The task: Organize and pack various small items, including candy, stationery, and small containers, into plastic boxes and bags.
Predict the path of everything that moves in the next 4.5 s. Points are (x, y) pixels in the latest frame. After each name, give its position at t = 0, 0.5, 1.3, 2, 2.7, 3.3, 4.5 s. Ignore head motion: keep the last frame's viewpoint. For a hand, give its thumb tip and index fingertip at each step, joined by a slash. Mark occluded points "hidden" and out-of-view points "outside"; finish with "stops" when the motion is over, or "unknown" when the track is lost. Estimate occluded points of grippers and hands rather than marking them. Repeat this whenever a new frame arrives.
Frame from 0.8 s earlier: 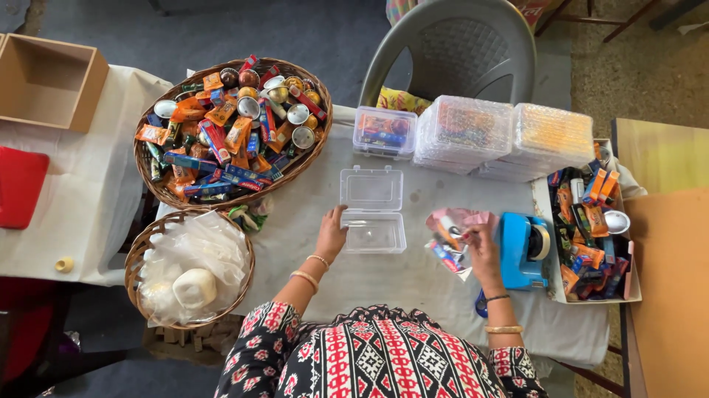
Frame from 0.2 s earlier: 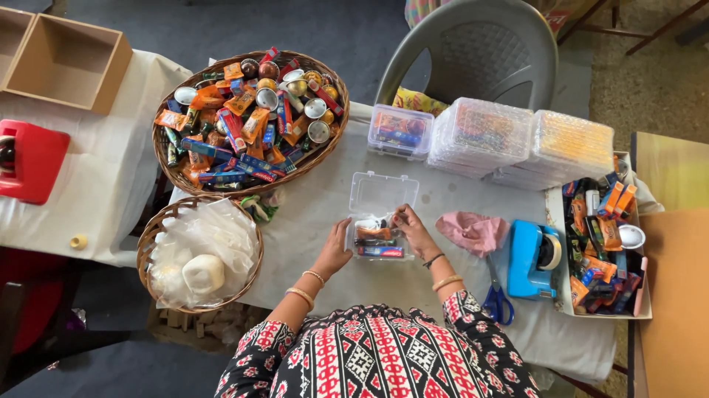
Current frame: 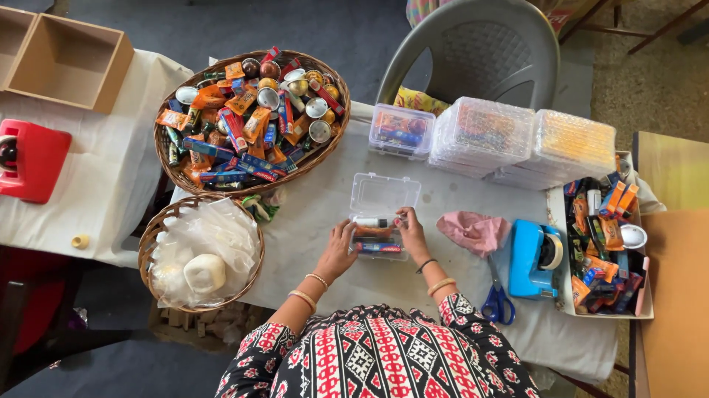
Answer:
left hand: (356, 247)/(353, 222) (364, 250)/(368, 221) (355, 242)/(364, 220) (365, 250)/(368, 224) (363, 248)/(371, 225) (364, 207)/(349, 176) (351, 256)/(361, 247)
right hand: (394, 220)/(396, 215) (394, 236)/(390, 220) (388, 255)/(383, 218) (394, 246)/(384, 224) (391, 253)/(393, 230) (388, 260)/(391, 249) (388, 262)/(399, 244)

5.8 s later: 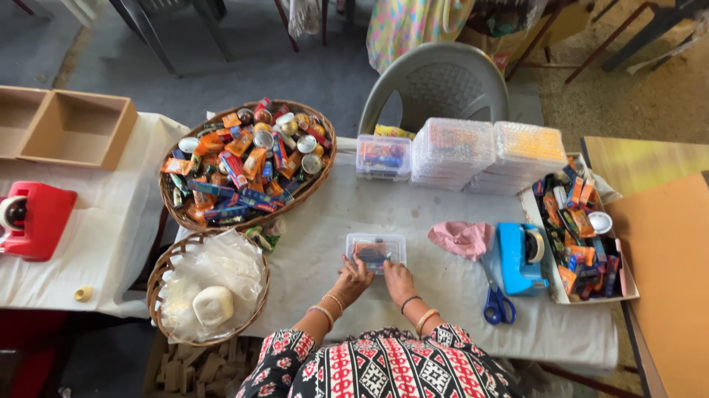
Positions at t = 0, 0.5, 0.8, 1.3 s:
left hand: (361, 273)/(360, 267) (358, 273)/(360, 265) (358, 272)/(360, 262) (354, 264)/(343, 255)
right hand: (392, 270)/(392, 268) (387, 272)/(384, 265) (387, 272)/(386, 270) (393, 270)/(404, 260)

